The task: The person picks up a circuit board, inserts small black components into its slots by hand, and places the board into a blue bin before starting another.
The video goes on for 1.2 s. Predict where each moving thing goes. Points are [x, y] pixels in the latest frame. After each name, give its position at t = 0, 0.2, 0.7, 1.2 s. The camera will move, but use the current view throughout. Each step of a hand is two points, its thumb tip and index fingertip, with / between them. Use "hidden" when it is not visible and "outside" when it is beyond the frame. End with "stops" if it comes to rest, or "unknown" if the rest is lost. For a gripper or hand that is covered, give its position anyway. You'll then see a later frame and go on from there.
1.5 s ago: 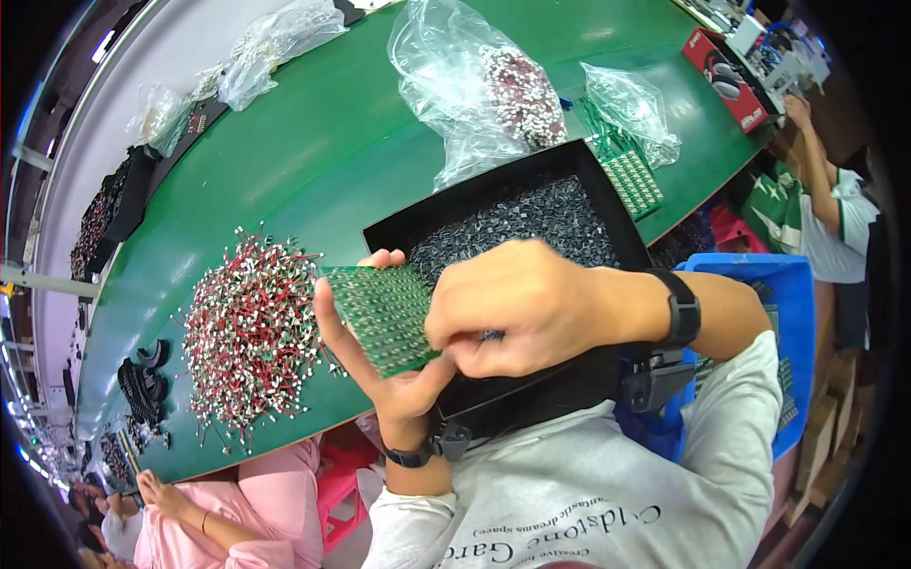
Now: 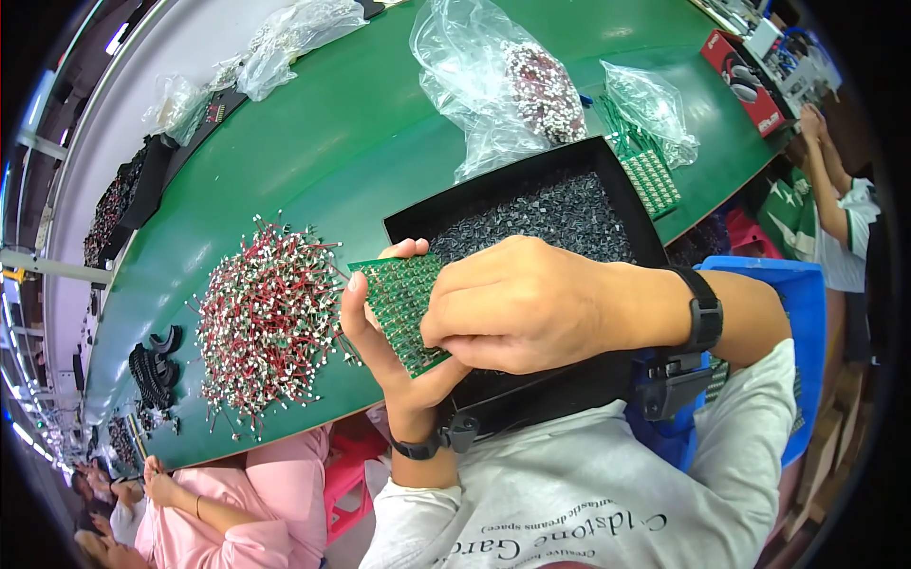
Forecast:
right hand: [454, 343]/[442, 337] [463, 327]/[451, 326] [442, 341]/[429, 332] [484, 308]/[479, 296]

